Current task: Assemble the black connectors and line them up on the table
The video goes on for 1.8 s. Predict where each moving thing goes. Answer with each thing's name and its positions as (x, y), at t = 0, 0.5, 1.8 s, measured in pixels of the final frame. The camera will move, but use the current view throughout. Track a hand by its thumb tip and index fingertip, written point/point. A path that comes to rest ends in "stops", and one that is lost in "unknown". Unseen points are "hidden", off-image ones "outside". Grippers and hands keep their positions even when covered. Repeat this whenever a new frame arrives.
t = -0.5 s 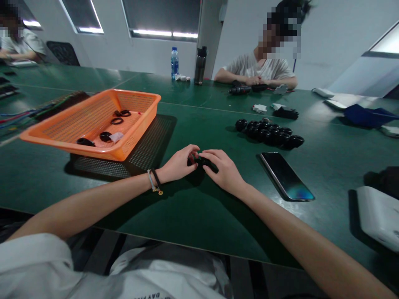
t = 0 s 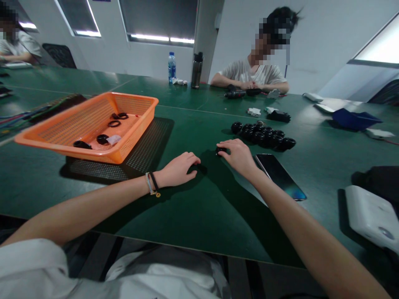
assembled black connector: (222, 151) (240, 130) (250, 130)
left hand: (196, 171)/(199, 167) (198, 174)/(200, 168) (159, 134)/(157, 133)
right hand: (219, 152)/(214, 147) (236, 134)/(235, 131) (246, 132)/(246, 130)

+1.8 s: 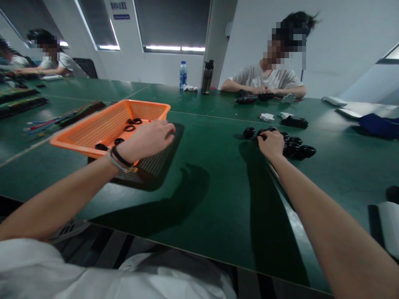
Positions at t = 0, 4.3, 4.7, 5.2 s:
black connector half: (119, 141) (120, 144) (137, 146) (160, 147)
left hand: (171, 138)/(169, 137) (123, 149)/(126, 146) unknown
right hand: (259, 137)/(258, 135) (305, 195)/(302, 178) unknown

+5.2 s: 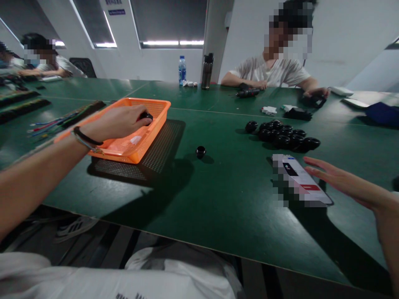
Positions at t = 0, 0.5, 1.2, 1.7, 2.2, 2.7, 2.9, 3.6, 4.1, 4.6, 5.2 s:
black connector half: (201, 152) (201, 152) (203, 150) (215, 151) (217, 152) (215, 152) (214, 152) (213, 153) stops
black connector half: (162, 144) (187, 145) (190, 153) (200, 154) (200, 150) (200, 150) (203, 151) (204, 152) stops

